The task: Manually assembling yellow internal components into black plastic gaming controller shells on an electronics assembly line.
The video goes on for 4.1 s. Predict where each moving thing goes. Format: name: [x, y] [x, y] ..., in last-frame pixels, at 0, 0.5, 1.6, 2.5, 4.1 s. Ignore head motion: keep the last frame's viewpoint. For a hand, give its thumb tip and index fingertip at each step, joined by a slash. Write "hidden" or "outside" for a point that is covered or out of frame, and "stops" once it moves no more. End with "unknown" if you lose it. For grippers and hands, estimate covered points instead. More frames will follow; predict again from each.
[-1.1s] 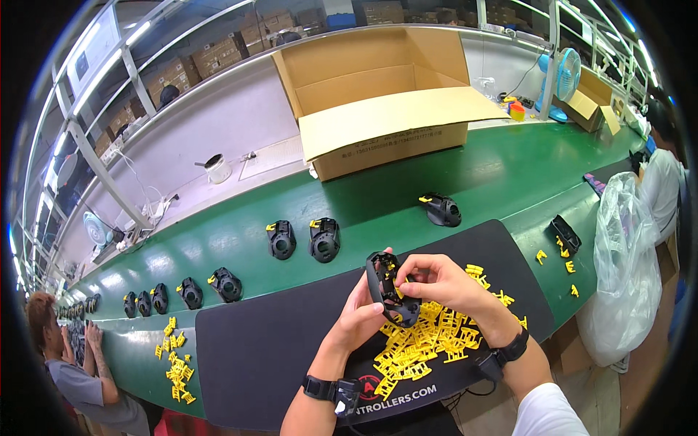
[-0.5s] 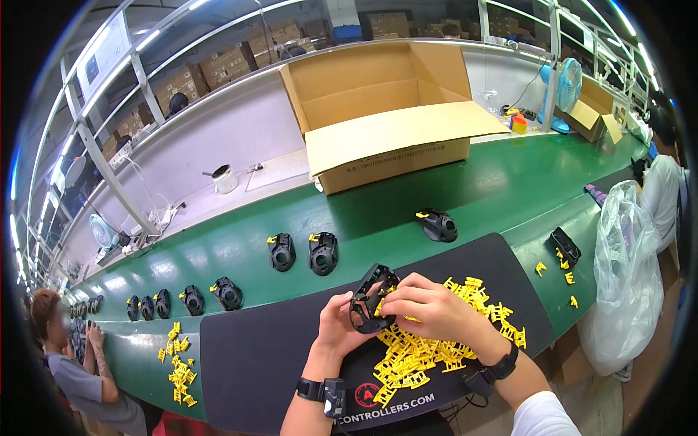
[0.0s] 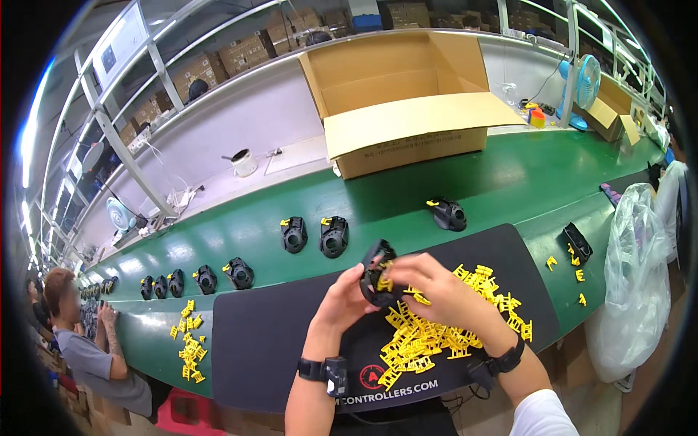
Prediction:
black plastic shell: [378, 274] [361, 242] [344, 245] stops
black plastic shell: [448, 215] [448, 215] [398, 275] [396, 285] [378, 213]
small yellow plastic component: hidden [424, 253] [404, 272] [405, 286] hidden
left hand: [357, 262]/[381, 255] [377, 237]/[351, 209] [403, 294]/[384, 247] [382, 274]/[394, 253] [381, 220]/[360, 203]
right hand: [410, 297]/[395, 288] [426, 256]/[423, 244] [410, 273]/[411, 263] [407, 283]/[407, 279] [427, 258]/[425, 240]

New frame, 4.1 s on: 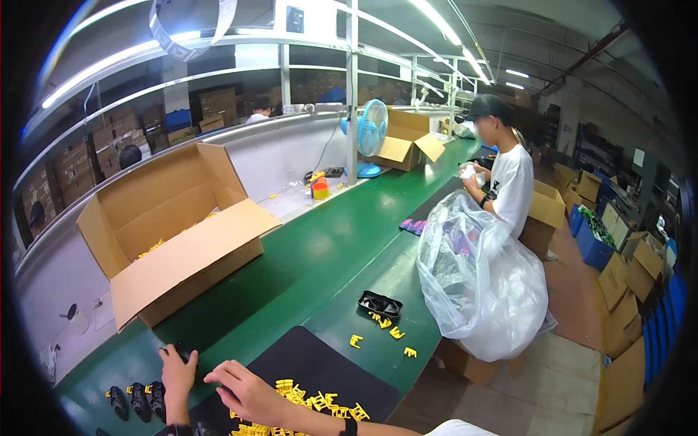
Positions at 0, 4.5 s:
black plastic shell: [183, 353] [154, 406]

